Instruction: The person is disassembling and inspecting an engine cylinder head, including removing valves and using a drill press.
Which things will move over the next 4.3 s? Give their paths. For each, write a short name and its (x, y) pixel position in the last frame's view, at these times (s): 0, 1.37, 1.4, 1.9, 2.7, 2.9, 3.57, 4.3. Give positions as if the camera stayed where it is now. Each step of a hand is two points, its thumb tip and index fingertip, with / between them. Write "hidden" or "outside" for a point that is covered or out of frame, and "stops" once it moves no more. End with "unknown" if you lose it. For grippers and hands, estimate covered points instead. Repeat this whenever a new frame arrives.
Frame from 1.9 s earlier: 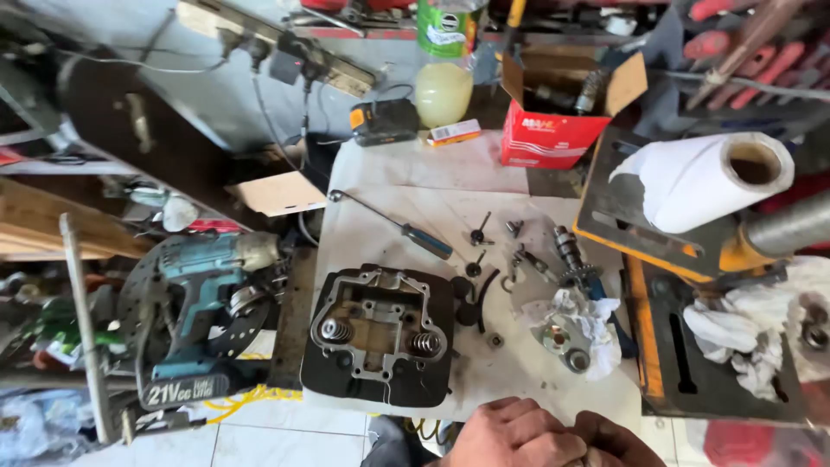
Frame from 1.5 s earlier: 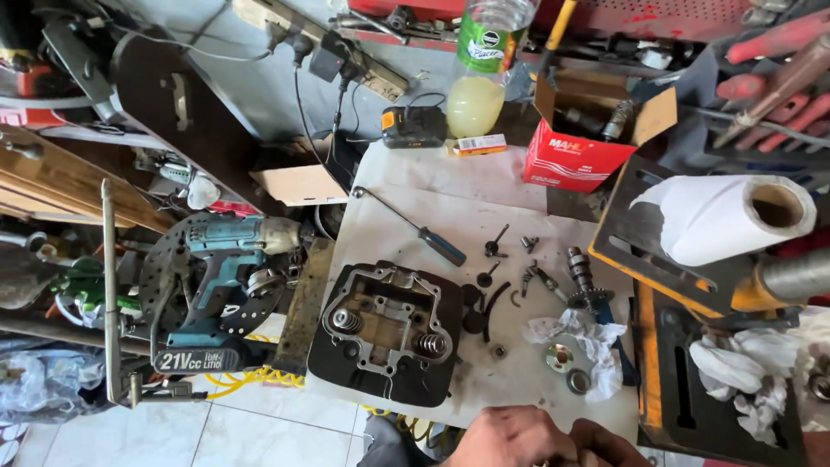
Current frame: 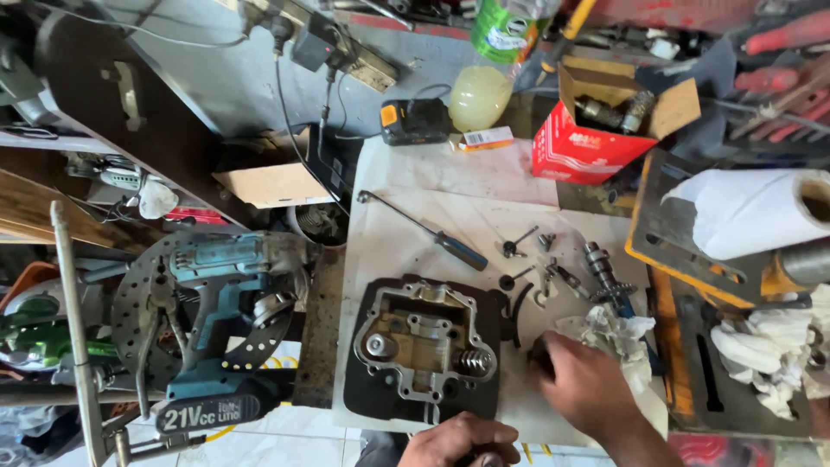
black engine cylinder head: (425, 350) (425, 350) (425, 350) (425, 350) (435, 371) (431, 367) (426, 323) (382, 357)
round metal valve spring retainer: (536, 359) (500, 382) (497, 381) (529, 366) (558, 378) (551, 368) stops
left hand: (496, 446)/(504, 435) (437, 407)/(477, 375) (434, 407)/(475, 376) (437, 408)/(469, 368) (416, 433)/(458, 340) (416, 421)/(461, 338) (402, 402)/(439, 282) (368, 424)/(398, 316)
right hand: (538, 373)/(545, 343) (495, 375)/(494, 360) (495, 375)/(491, 359) (531, 364)/(529, 358) (551, 388)/(561, 379) (534, 402)/(534, 391) (494, 338)/(464, 319) (445, 388)/(453, 352)

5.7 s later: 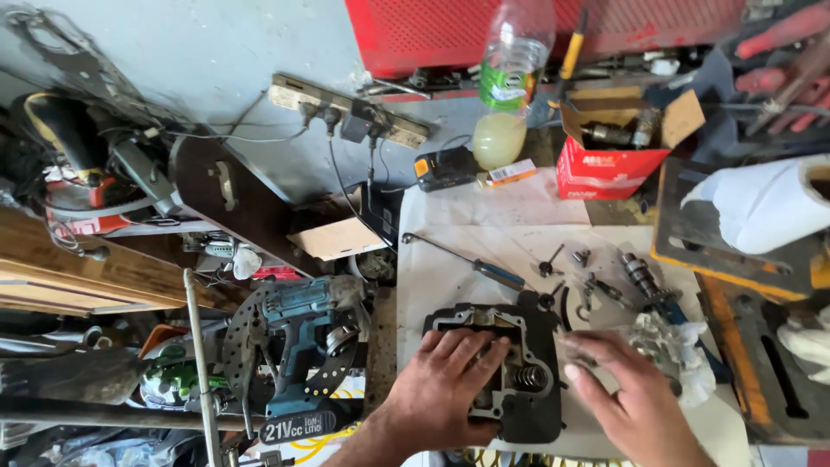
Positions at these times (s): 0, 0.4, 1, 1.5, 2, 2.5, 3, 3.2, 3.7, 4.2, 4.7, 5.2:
teal-handled socket driver: (464, 259) (442, 253) (510, 242) (634, 333) (635, 336) (635, 336) (635, 336) (635, 336) (635, 336) (635, 336) (635, 336) (646, 337)
round metal valve spring retainer: (587, 370) (587, 370) (587, 370) (587, 370) (592, 347) (554, 377) (532, 376) (532, 374) (529, 371) (529, 374) hidden hidden
left hand: (490, 428)/(502, 339) (502, 421)/(497, 337) (498, 423)/(493, 342) (497, 422)/(500, 345) (502, 422)/(497, 345) (499, 418)/(494, 341) (498, 418)/(491, 342) (499, 418)/(492, 341) (499, 417)/(491, 340) (499, 418)/(491, 346) (525, 410)/(534, 370) (520, 411)/(537, 378)
right hand: (569, 372)/(568, 340) (455, 270)/(460, 250) (538, 277)/(551, 252) (643, 358)/(653, 338) (608, 361)/(598, 343) (555, 386)/(566, 371) (543, 391)/(541, 368) (553, 404)/(539, 371) (553, 400)/(537, 368) (551, 404)/(537, 374) (554, 421)/(543, 383) (679, 392)/(683, 347)

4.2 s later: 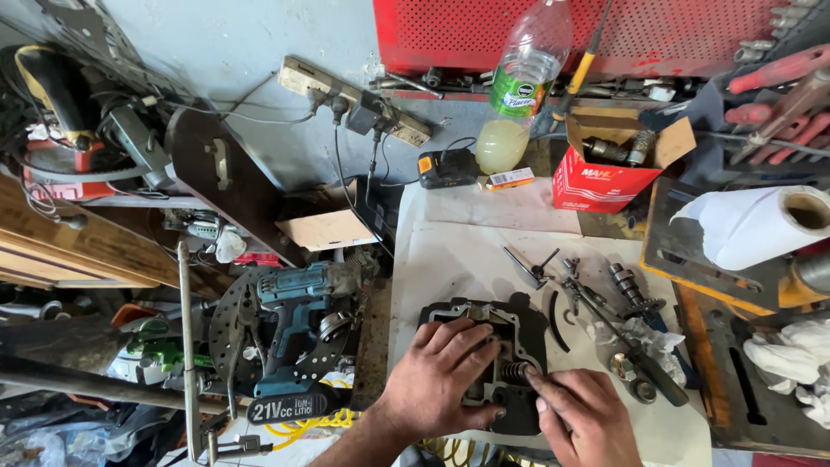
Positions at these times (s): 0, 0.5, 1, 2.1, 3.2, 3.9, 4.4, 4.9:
black engine cylinder head: (482, 367) (488, 365) (492, 367) (501, 370) (493, 364) (484, 348) (483, 350) (492, 354)
teal-handled socket driver: (625, 342) (625, 342) (633, 345) (656, 386) (629, 362) (600, 380) (606, 386) (622, 362)
left hand: (494, 413)/(492, 343) (523, 406)/(535, 367) (517, 407)/(536, 375) (523, 411)/(538, 364) (518, 406)/(540, 375) (519, 382)/(526, 369) (519, 395)/(532, 369) (524, 403)/(537, 347)
right hand: (543, 403)/(531, 373) (543, 421)/(536, 383) (659, 399)/(664, 358) (712, 422)/(665, 373) (684, 416)/(654, 365) (658, 413)/(613, 392) (670, 421)/(621, 397) (667, 425)/(634, 380)

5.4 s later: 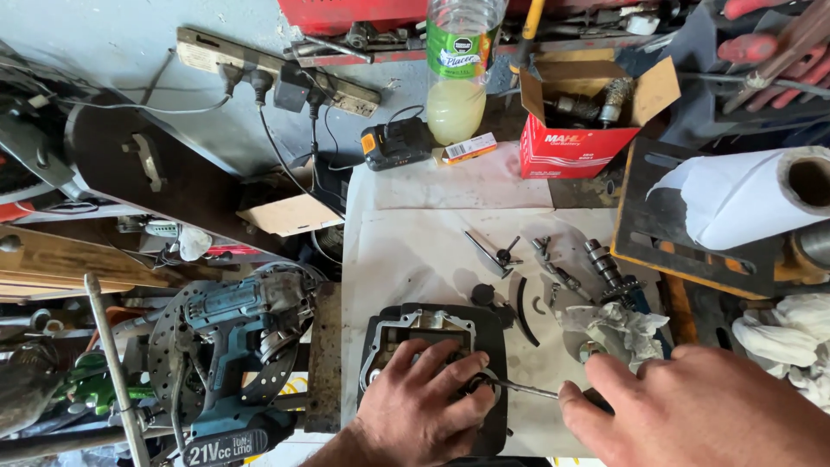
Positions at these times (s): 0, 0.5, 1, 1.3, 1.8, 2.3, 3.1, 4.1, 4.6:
teal-handled socket driver: (560, 396) (559, 394) (569, 403) (562, 398) (564, 397) (563, 399) (570, 391) (569, 418) (572, 427)
left hand: (471, 431)/(485, 395) (478, 419)/(486, 395) (480, 424)/(479, 401) (474, 417)/(481, 392) (478, 413)/(482, 380) (475, 421)/(484, 398) (461, 421)/(481, 397) (465, 419)/(471, 409) (463, 422)/(474, 412)
right hand: (619, 446)/(595, 393) (620, 439)/(587, 388) (636, 425)/(592, 394) (621, 435)/(587, 389) (632, 457)/(593, 394) outside/(613, 408) (622, 412)/(586, 379) outside/(596, 419) outside/(587, 426)

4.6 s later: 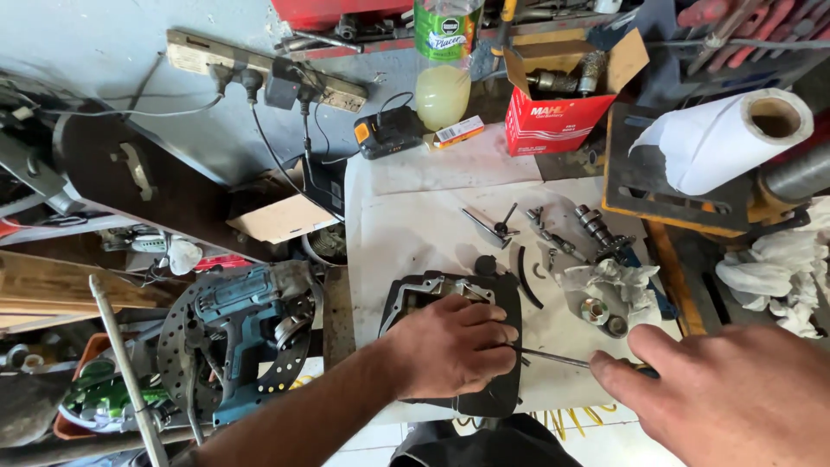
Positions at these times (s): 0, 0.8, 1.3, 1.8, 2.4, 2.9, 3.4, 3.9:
teal-handled socket driver: (591, 365) (595, 353) (618, 352) (621, 364) (612, 362) (628, 338) (608, 311) (591, 308)
left hand: (489, 373)/(500, 361) (495, 372)/(503, 353) (482, 369)/(486, 338) (487, 365)/(490, 340) (487, 365)/(489, 341) (486, 340)/(480, 330) (391, 329)/(381, 284) (385, 356)/(366, 309)
right hand: (662, 412)/(605, 362) (659, 396)/(613, 350) (664, 382)/(610, 348) (648, 378)/(607, 347) (646, 375)/(619, 354) (665, 361)/(638, 337) (603, 339)/(595, 303) (589, 336)/(588, 303)

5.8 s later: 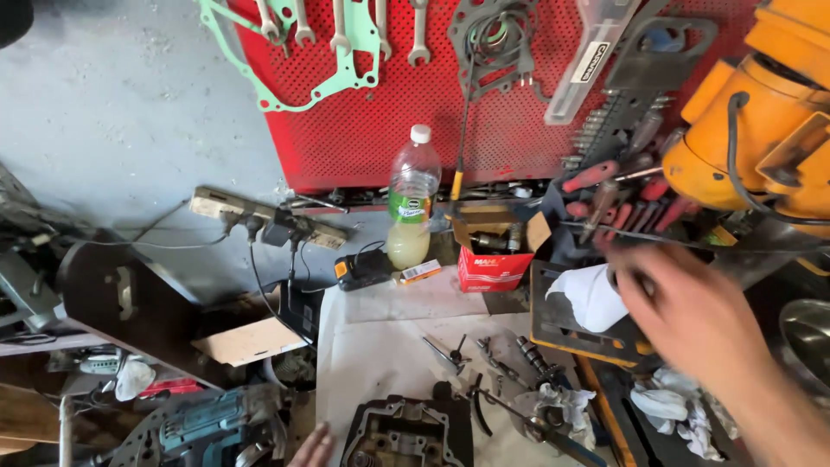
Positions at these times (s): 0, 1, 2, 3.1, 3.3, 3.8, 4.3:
black engine cylinder head: (409, 438) outside outside outside outside outside outside
small red screwdriver: (638, 279) outside outside outside outside outside outside
left hand: (317, 449)/(326, 426) outside/(462, 460) (447, 464)/(447, 452) outside/(417, 446) outside/(416, 444) outside/(413, 446) outside/(427, 456)
right hand: (625, 284)/(624, 263) outside outside outside outside outside outside

